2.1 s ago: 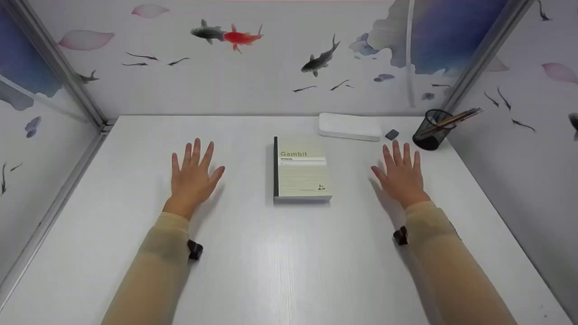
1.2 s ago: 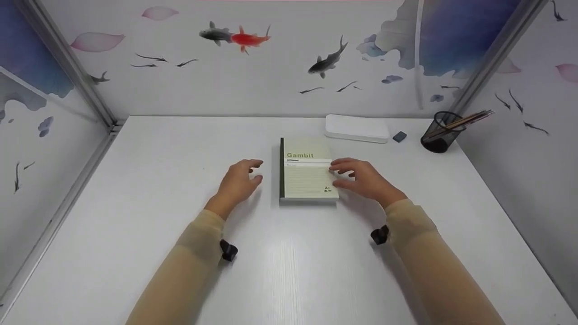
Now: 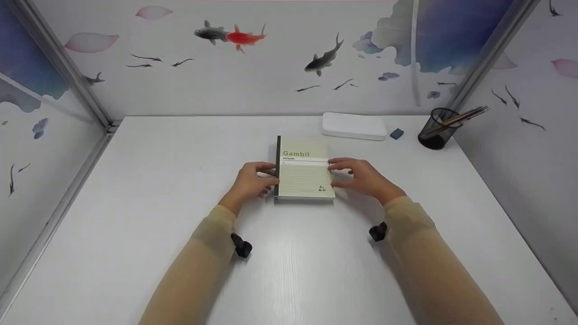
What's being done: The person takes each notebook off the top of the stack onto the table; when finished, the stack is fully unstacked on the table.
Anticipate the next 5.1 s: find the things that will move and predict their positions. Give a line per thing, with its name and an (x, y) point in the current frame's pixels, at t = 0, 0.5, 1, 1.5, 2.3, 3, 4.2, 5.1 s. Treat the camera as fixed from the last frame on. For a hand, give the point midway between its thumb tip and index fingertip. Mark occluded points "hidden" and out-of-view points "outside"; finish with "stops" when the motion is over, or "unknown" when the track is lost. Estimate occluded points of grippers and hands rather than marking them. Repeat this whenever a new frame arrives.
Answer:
beige notebook with black spine: (303, 165) (301, 164) (289, 164) (254, 156) (242, 168) (241, 174) stops
light green notebook: hidden hidden (310, 168) (310, 168) (310, 168) (310, 168) (302, 169) (295, 170)
left hand: (282, 174) (278, 171) (265, 170) (232, 166) (222, 174) (224, 184) (285, 176) (275, 174)

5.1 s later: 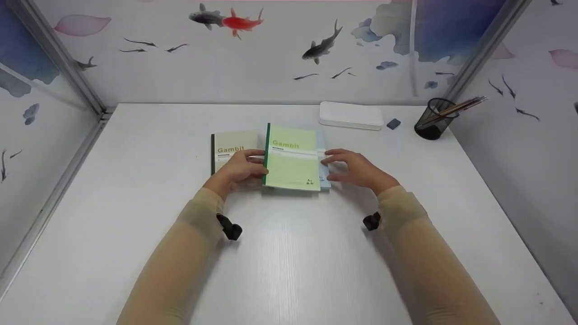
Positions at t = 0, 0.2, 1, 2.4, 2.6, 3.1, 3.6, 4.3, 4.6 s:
light green notebook: (292, 157) (286, 158) (220, 145) (177, 162) stops
left hand: (272, 163) (268, 163) (199, 156) (159, 171) (161, 174) (166, 174) (227, 161) (281, 167) (281, 170)

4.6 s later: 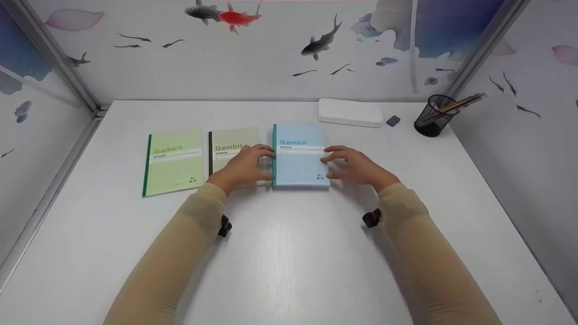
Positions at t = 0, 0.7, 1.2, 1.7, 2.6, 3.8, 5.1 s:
light blue notebook with teal spine: (301, 154) (301, 154) (301, 154) (303, 155) (317, 154) (358, 155) (356, 162)
right hand: (328, 170) (327, 154) (327, 157) (331, 156) (345, 155) (387, 157) (379, 171)

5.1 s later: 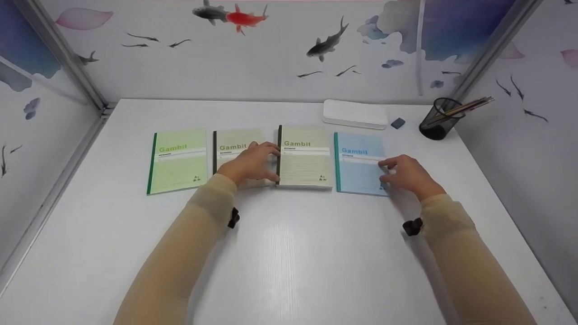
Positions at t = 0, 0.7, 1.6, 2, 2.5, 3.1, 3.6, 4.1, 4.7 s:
beige notebook with black spine: (304, 155) (304, 155) (307, 156) (309, 156) (312, 157) (322, 163) (333, 160) (357, 160) (396, 167)
right hand: (383, 173) (354, 163) (331, 157) (332, 158) (338, 159) (349, 161) (362, 159) (384, 159) (423, 168)

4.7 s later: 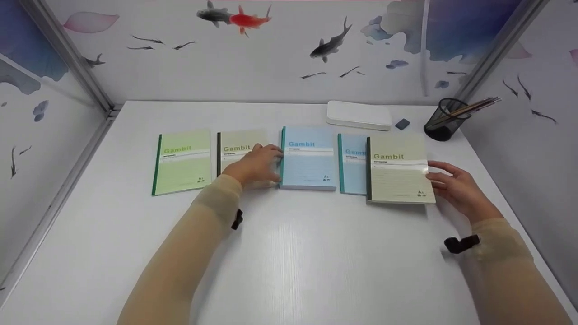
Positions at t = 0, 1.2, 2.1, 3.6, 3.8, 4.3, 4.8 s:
beige notebook with black spine: (399, 169) (433, 177) stops
right hand: (427, 169) (455, 176) (444, 181) (343, 163) (339, 159) stops

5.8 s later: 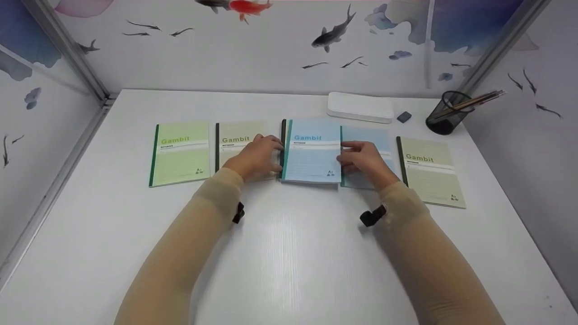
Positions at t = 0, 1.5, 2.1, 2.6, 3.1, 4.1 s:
light blue notebook with teal spine: (312, 151) (321, 186) (314, 215) (314, 226) (313, 229) (311, 232)
right hand: (343, 151) (353, 188) (347, 213) (347, 226) (345, 226) (335, 226)

